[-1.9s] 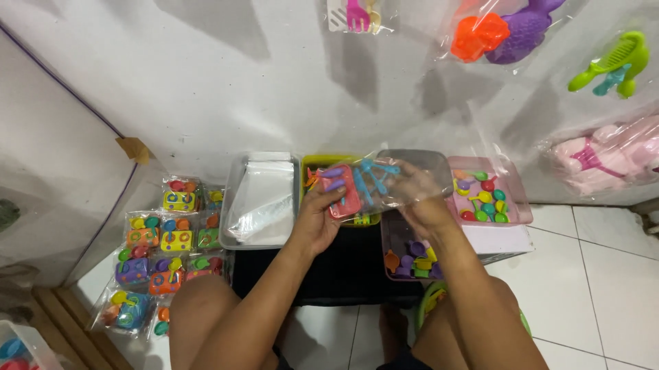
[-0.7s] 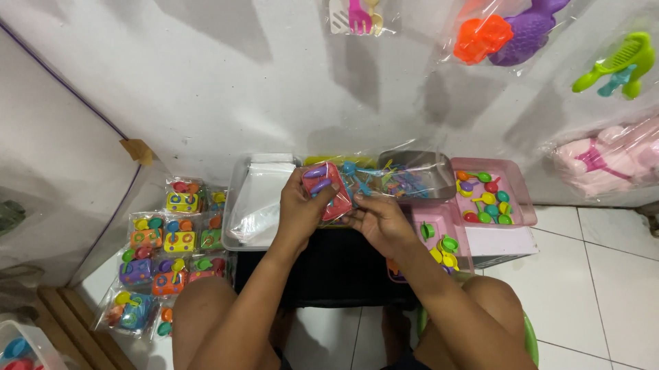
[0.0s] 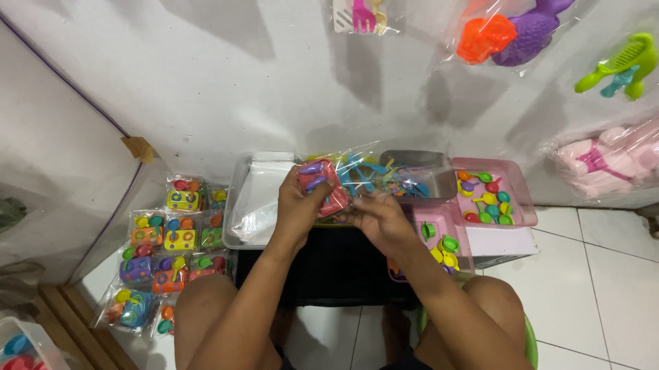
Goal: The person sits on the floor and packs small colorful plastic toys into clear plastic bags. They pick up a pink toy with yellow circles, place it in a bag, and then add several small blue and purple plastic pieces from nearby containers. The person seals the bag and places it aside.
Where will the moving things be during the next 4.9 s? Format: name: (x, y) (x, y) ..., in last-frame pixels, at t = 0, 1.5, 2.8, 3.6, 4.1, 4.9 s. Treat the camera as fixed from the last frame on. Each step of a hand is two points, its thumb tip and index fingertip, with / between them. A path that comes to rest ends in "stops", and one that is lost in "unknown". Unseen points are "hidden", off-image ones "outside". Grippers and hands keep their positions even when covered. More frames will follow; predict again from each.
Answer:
clear plastic bag with pink toy and small utensils: (350, 185) (350, 186) (344, 195) stops
left hand: (334, 184)/(320, 169) (319, 187)/(311, 162) (326, 191)/(318, 173) (334, 194)/(324, 178) (347, 197)/(326, 188) (347, 196)/(326, 182)
right hand: (359, 196)/(360, 198) (408, 183)/(402, 179) (378, 221)/(372, 205) (372, 229)/(367, 209) (377, 226)/(371, 212) (385, 214)/(377, 195)

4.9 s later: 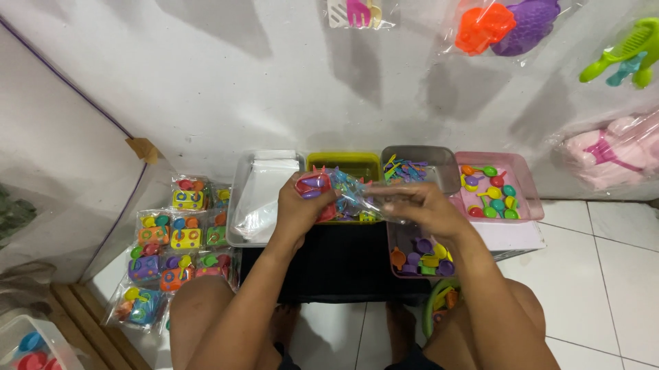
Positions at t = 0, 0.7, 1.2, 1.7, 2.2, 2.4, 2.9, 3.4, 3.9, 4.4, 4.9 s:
clear plastic bag with pink toy and small utensils: (345, 195) (368, 181) (362, 171) (360, 171) (354, 176) (350, 174) (346, 171) (348, 174) (352, 176) (348, 176) (368, 173)
left hand: (346, 194)/(325, 181) (351, 187)/(337, 182) (338, 181)/(331, 180) (335, 181)/(333, 178) (331, 179)/(333, 172) (326, 178)/(330, 173) (326, 182)/(332, 180) (340, 189)/(341, 188) (348, 192)/(349, 186) (352, 191)/(352, 185) (362, 207)/(358, 191)
right hand: (385, 211)/(376, 192) (361, 198)/(365, 199) (366, 191)/(370, 193) (365, 194)/(372, 186) (369, 192)/(374, 183) (366, 195)/(365, 191) (366, 193)/(368, 189) (373, 188)/(375, 184) stops

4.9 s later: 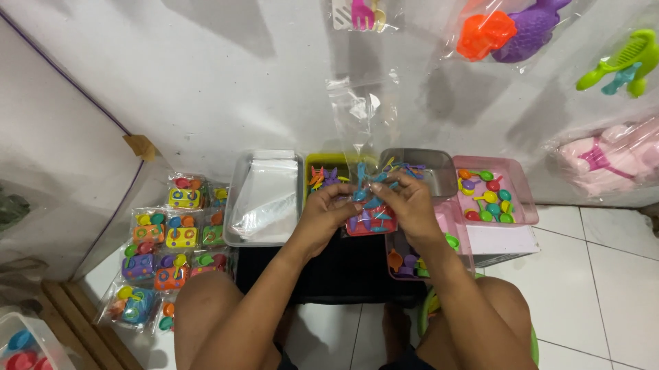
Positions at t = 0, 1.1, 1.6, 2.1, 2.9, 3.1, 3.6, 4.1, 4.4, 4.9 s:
clear plastic bag with pink toy and small utensils: (368, 175) (390, 186) (390, 186) (391, 190) (391, 187) (387, 189) (383, 187) (369, 179) (365, 170) (357, 169)
left hand: (361, 209)/(357, 192) (368, 214)/(367, 192) (364, 212)/(368, 194) (363, 211)/(366, 196) (372, 217)/(369, 195) (374, 219)/(371, 198) (371, 210)/(369, 199) (368, 205)/(365, 196) (362, 206)/(360, 186) (346, 184)/(354, 186)
right hand: (374, 188)/(378, 183) (387, 179)/(386, 178) (381, 190)/(387, 182) (391, 177)/(395, 172) (390, 186)/(395, 178) (378, 192)/(384, 187) (383, 184)/(378, 190) (384, 185)/(387, 169) (380, 195)/(383, 178) (373, 206)/(385, 163)

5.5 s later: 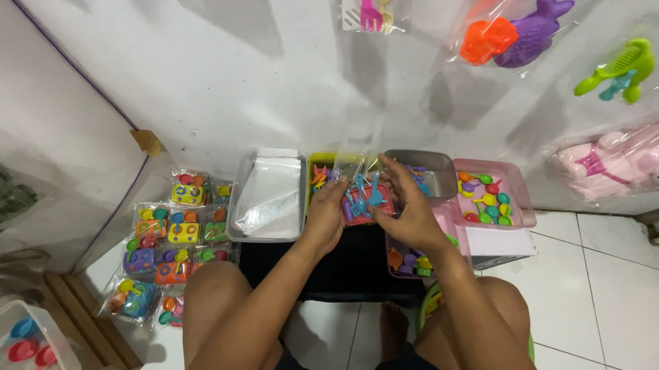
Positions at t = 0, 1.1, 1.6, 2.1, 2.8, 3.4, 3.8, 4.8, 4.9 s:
clear plastic bag with pink toy and small utensils: (364, 185) (367, 189) (378, 188) (374, 192) (385, 199) (365, 200) (360, 189) (370, 199) (373, 202)
small purple toy pot: (421, 246) (421, 246) (421, 246) (421, 246) (421, 246) hidden hidden (422, 194) (443, 173)
left hand: (344, 177)/(352, 182) (346, 176)/(355, 182) (371, 194)/(371, 190) (386, 222)/(371, 180) (378, 201)/(385, 192) (360, 189)/(358, 181) (352, 184)/(352, 176) (360, 196)/(361, 190) (363, 202)/(365, 194)
right hand: (371, 213)/(384, 154) (363, 211)/(387, 155) (397, 180)/(400, 173) (373, 190)/(371, 185) (405, 186)/(412, 168) (418, 239)/(416, 234) (420, 244)/(417, 240) (434, 193)/(432, 186) (452, 176)/(454, 168)

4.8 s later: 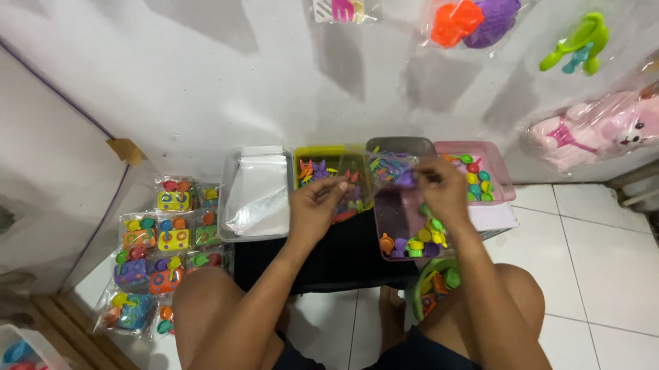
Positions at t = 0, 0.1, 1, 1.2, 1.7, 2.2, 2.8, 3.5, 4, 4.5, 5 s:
clear plastic bag with pink toy and small utensils: (355, 187) (359, 190) (362, 231) (367, 237) (380, 272) (387, 256) (374, 246) (340, 243) (340, 229) (346, 217) (364, 238)
small purple toy pot: (406, 179) (424, 156) (407, 207) (410, 220) (411, 253) (413, 266) (381, 264) (339, 255) (342, 239) (347, 228) (361, 259)
small yellow toy pan: hidden hidden hidden hidden hidden hidden hidden hidden hidden (470, 168) (442, 185)
left hand: (345, 185)/(346, 179) (349, 190)/(350, 183) (356, 217)/(355, 208) (360, 227)/(361, 219) (363, 242)/(369, 234) (364, 240)/(370, 230) (351, 245)/(353, 232) (321, 244)/(322, 233) (321, 230)/(322, 222) (331, 218)/(334, 208) (343, 247)/(346, 234)
right hand: (417, 178)/(415, 170) (433, 159)/(434, 151) (425, 205)/(416, 207) (425, 219)/(416, 218) (414, 266)/(414, 251) (418, 256)/(430, 240) (427, 223)/(437, 179) (502, 178)/(500, 177) (470, 185)/(472, 175) (478, 169)/(478, 166) (445, 173)/(436, 164)

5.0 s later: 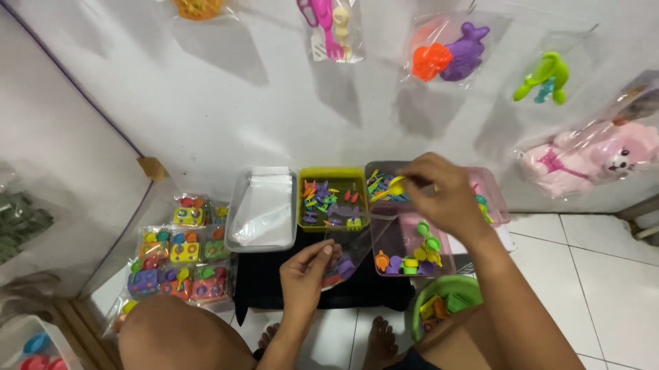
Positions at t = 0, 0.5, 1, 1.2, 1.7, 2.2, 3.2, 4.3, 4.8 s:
clear plastic bag with pink toy and small utensils: (348, 247) (346, 274) (350, 278) (351, 280) (355, 271) (356, 282) (361, 270) (359, 271) (357, 274)
small purple toy pot: (346, 267) (346, 287) (358, 287) (359, 290) (358, 291) (361, 292) (367, 286) hidden (361, 297)
small yellow toy pan: (394, 188) (363, 234) (356, 249) (360, 246) (382, 232) (358, 255) (375, 252) (364, 283) (365, 280)
left hand: (329, 253)/(333, 243) (330, 265)/(337, 255) (334, 266)/(344, 255) (335, 265)/(344, 256) (338, 266)/(346, 258) (341, 269)/(350, 261) (339, 259)/(346, 256) (340, 262)/(350, 259) (353, 307)/(349, 282)
right hand: (409, 186)/(401, 178) (377, 232)/(365, 222) (368, 246)/(361, 242) (373, 245)/(366, 237) (392, 232)/(389, 222) (371, 255)/(362, 244) (385, 267)/(413, 219) (372, 276)/(373, 264) (375, 267)/(375, 263)

